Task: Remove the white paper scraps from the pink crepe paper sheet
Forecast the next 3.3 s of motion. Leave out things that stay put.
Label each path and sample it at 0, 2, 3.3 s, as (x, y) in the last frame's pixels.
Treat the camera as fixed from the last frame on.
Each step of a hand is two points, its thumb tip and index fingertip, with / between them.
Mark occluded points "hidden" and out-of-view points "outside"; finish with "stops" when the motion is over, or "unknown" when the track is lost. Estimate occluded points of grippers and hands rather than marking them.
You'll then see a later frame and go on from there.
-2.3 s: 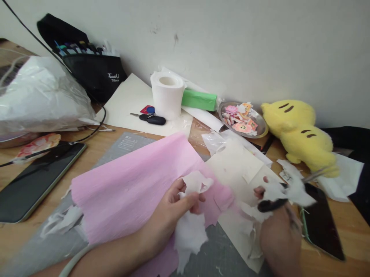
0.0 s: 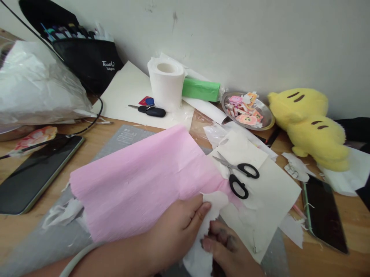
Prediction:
white tissue paper piece: (203, 229) (203, 232) (199, 219)
left hand: (209, 203)/(204, 224) (204, 217)/(207, 215) (208, 197)/(203, 206)
right hand: (196, 238)/(201, 240) (217, 232)/(211, 239) (196, 249)/(204, 258)

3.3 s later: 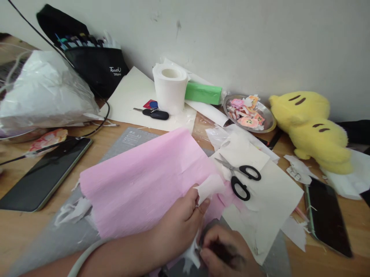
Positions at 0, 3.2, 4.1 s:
left hand: (210, 198)/(206, 206) (216, 205)/(204, 228) (214, 205)/(208, 228)

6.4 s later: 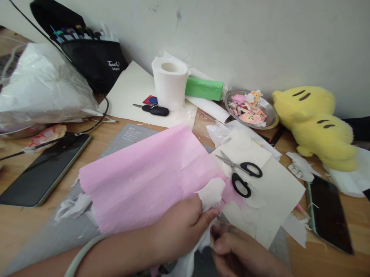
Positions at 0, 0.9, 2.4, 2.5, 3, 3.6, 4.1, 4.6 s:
right hand: (215, 249)/(208, 245) (210, 245)/(201, 240) (221, 251)/(223, 259) (208, 239)/(200, 240) (222, 250)/(220, 251) (212, 244)/(209, 242) (201, 248)/(198, 243) (225, 261)/(222, 256)

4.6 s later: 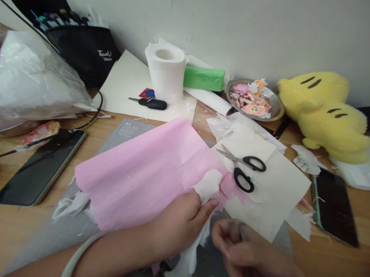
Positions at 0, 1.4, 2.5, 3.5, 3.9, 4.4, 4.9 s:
small pink crepe paper piece: (228, 185) (228, 185) (228, 185) (228, 185) (231, 187) (226, 194) (229, 205)
left hand: (217, 199)/(203, 227) (217, 200)/(205, 229) (221, 206)/(207, 224) (219, 206)/(210, 226) (218, 202)/(202, 218) (214, 195)/(206, 203) unknown
right hand: (227, 261)/(224, 253) (209, 243)/(197, 234) (253, 245)/(258, 252) (232, 203)/(225, 219) (250, 189)/(248, 201) (235, 192)/(249, 204) (244, 198)/(266, 217)

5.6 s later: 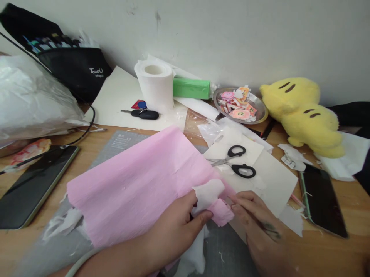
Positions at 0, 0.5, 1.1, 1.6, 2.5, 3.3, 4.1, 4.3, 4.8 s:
white tissue paper piece: (199, 223) (199, 223) (199, 223) (199, 223) (198, 223) (201, 212) (203, 215) (205, 208) (204, 204)
small pink crepe paper piece: (221, 212) (221, 212) (220, 211) (220, 211) (217, 210) (241, 181) stops
left hand: (214, 210)/(215, 204) (214, 210)/(215, 204) (214, 210)/(214, 204) (213, 210)/(213, 204) (212, 208)/(215, 202) (210, 202)/(187, 163) (217, 213)/(216, 215) (215, 213)/(216, 207) (219, 207)/(222, 231)
right hand: (233, 205)/(226, 204) (233, 201)/(238, 203) (230, 204)/(230, 204) (232, 201)/(231, 200) (221, 206)/(221, 215) (225, 214)/(225, 211) (214, 210)/(217, 224) (213, 209)/(213, 226) (212, 213)/(209, 220)

